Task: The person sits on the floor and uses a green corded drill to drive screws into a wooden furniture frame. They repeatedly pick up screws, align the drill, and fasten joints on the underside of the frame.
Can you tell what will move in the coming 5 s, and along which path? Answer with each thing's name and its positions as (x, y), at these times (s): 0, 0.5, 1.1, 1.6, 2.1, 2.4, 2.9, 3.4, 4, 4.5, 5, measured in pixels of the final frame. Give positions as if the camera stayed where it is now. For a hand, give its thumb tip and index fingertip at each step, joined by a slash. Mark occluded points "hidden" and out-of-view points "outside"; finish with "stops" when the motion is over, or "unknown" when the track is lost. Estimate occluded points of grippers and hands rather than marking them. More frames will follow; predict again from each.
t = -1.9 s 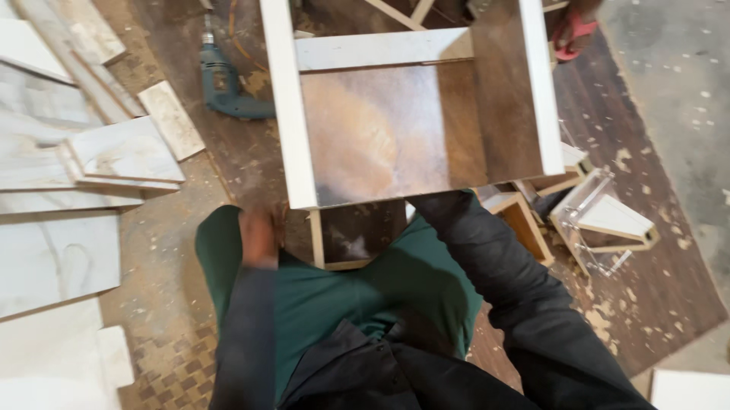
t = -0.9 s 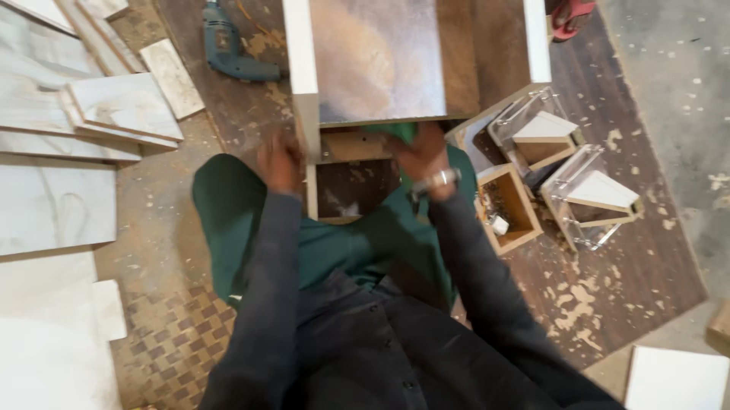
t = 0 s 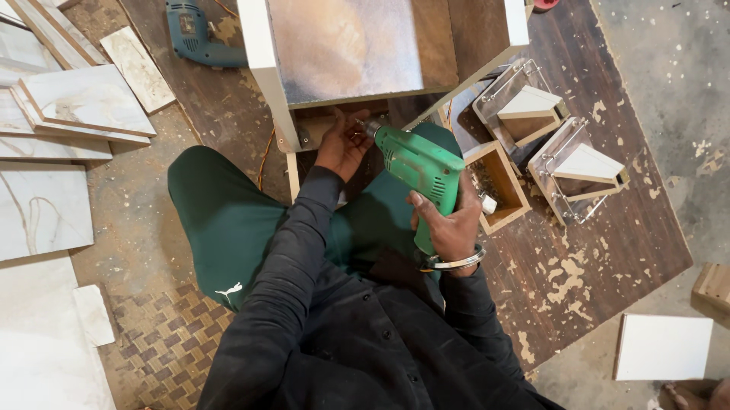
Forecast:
green corded drill: (424, 171) (414, 174) (427, 174) (431, 173) (435, 165) (419, 133) (423, 109) hidden hidden hidden hidden
left hand: (335, 106)/(367, 111) (336, 113)/(357, 119) (341, 113)/(354, 117) (346, 110)/(368, 110) (354, 103)/(357, 105) (361, 92)/(361, 94) (388, 84)/(382, 70) (386, 59)/(378, 48) (384, 70)/(375, 62) (377, 111)/(370, 104) (365, 145)/(359, 139)
right hand: (415, 190)/(432, 160) (411, 194)/(425, 168) (425, 193)/(437, 164) (426, 194)/(437, 167) (431, 185)/(442, 158) (410, 149)/(439, 111) (404, 104)/(413, 97) (393, 69)/(398, 42) (396, 70)/(408, 39) (388, 88)/(404, 60) (393, 125)/(408, 100)

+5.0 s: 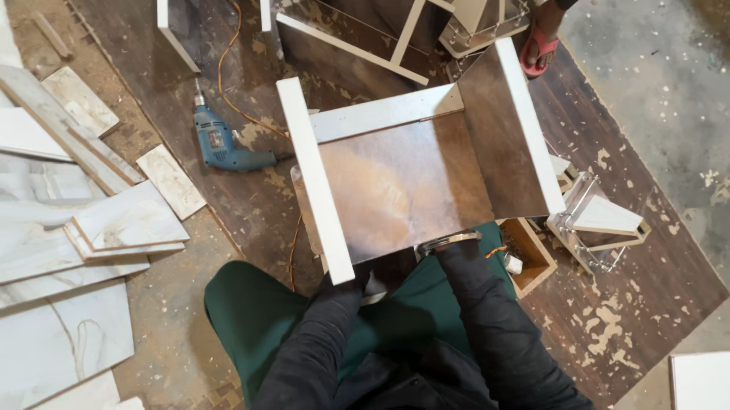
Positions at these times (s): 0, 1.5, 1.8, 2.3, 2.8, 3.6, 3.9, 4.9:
green corded drill: hidden (537, 248) (499, 258) (493, 259) (503, 246) hidden hidden (494, 269)
white-edged wooden cabinet frame with attached top: (405, 182) (405, 182) (405, 182) (405, 182) (405, 182) (378, 199) (385, 210) (693, 343)
left hand: (381, 216)/(374, 210) (417, 234)/(421, 236) (494, 232)/(500, 232) (496, 225)/(501, 218) (432, 212)/(444, 191) (306, 197)/(297, 197) (303, 202)/(300, 196) (708, 261)/(715, 264)
right hand: (410, 203)/(421, 179) (547, 290)/(580, 265) (508, 299)/(537, 280) (506, 294)/(528, 269) (503, 256)/(527, 232) (430, 170)/(426, 163) (438, 181)/(437, 174) (566, 268)/(569, 268)

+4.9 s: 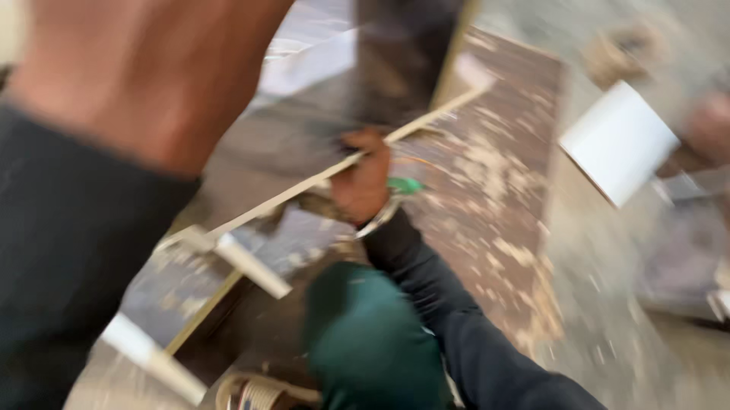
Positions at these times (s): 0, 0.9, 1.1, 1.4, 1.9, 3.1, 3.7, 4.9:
white-edged wooden cabinet frame with attached top: (331, 125) (557, 207) (548, 233) (565, 213) (557, 229) (565, 131) (582, 133) (470, 135)
left hand: (228, 21)/(247, 20) (531, 177)/(554, 113) (523, 164)/(539, 105) (439, 172)/(447, 145) (156, 272)/(162, 246) (180, 294)/(183, 267) (160, 303)/(158, 280) (132, 223)/(125, 208)
right hand: (341, 148)/(349, 146) (508, 212)/(501, 199) (502, 229)/(491, 218) (523, 202)/(512, 201) (534, 133)/(530, 147) (639, 101)/(644, 75) (476, 178)/(517, 182) (209, 245)/(203, 208)

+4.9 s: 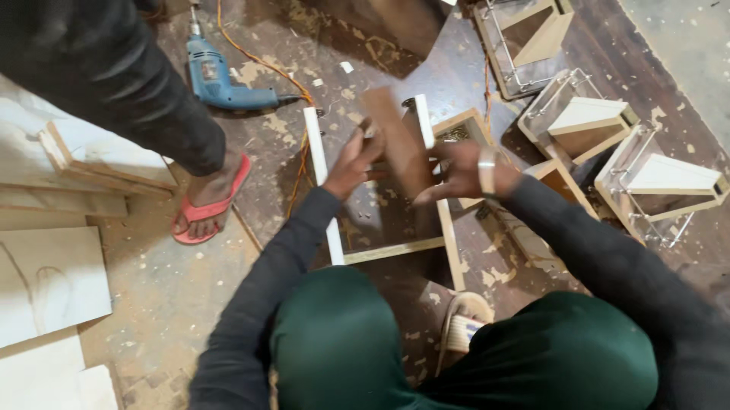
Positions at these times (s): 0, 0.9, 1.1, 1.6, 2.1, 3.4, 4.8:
rounded wooden panel with peak and metal rail: (527, 41) (527, 41) (517, 42) (527, 25) (518, 58) (366, 170) (380, 143)
small brown wooden strip: (398, 141) (282, 173) stops
left hand: (383, 142)/(377, 124) (287, 164)/(275, 157) (295, 183)/(291, 181) (304, 179)/(288, 163) (342, 31)/(352, 0) (336, 180)/(287, 179) (413, 102)/(326, 37)
right hand: (426, 205)/(434, 169) (466, 157)/(478, 124) (489, 80)/(520, 55) (558, 16)/(577, 33) outside (418, 76)/(443, 49) unknown

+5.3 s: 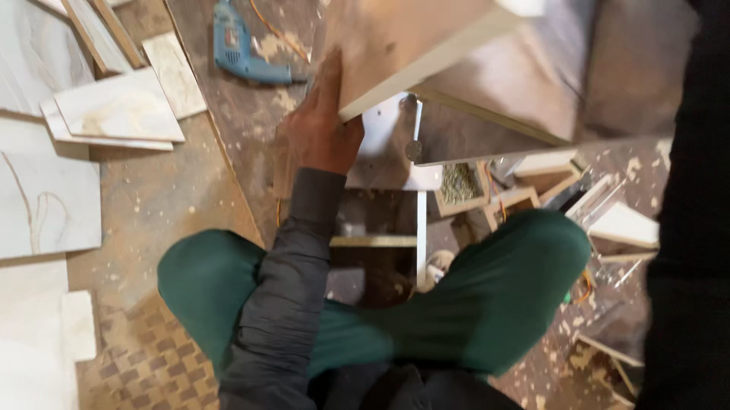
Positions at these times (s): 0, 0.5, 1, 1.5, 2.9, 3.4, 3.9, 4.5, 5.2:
white-edged wooden cabinet frame: (502, 74) (471, 97) (465, 100) (462, 121) (443, 111) stops
rounded wooden panel with peak and metal rail: (382, 154) (378, 169) (375, 184) (376, 174) (397, 179) stops
small brown wooden strip: (282, 171) (282, 171) (282, 171) (282, 171) (278, 164) (239, 216) (379, 189) (385, 129) (397, 143)
left hand: (347, 102)/(334, 52) (333, 161)/(320, 137) (332, 198)/(315, 150) (329, 193)/(322, 150) (305, 177)/(264, 161) (225, 246)/(199, 227) (334, 181)/(327, 187) (362, 161)/(365, 117) (385, 121)/(377, 105)

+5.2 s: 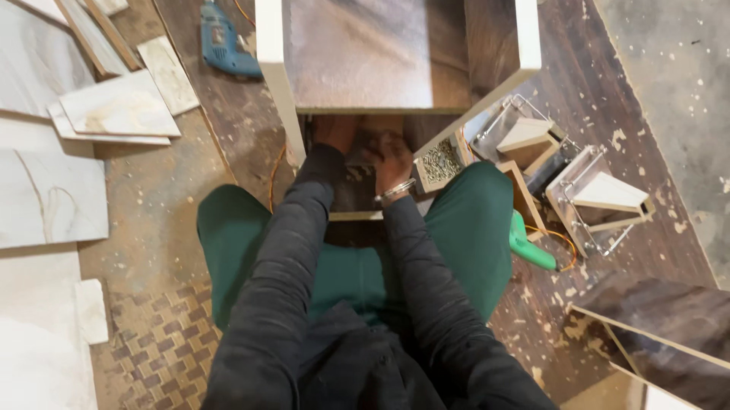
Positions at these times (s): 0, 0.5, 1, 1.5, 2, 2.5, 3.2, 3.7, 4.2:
white-edged wooden cabinet frame: (388, 68) (389, 67) (382, 74) (390, 87) (387, 93) (386, 93) (389, 82) (327, 90) (318, 82)
small brown wooden strip: (376, 123) (375, 123) (355, 135) (355, 135) (355, 135) (355, 135) (355, 135) (355, 135) hidden
left hand: (365, 104)/(357, 90) (369, 132)/(361, 106) (342, 178)/(336, 160) (313, 173)/(306, 150) (310, 171)/(302, 159) (306, 173)/(300, 163) (307, 168)/(299, 153) (300, 174)/(282, 164) (377, 215)/(369, 213)
right hand: (374, 143)/(379, 126) (404, 156)/(426, 134) (395, 159)/(417, 144) (400, 168)/(409, 154) (402, 171)/(413, 164) (400, 173)/(409, 150) (397, 171)/(408, 148) (475, 173)/(493, 156) (505, 261)/(526, 236)

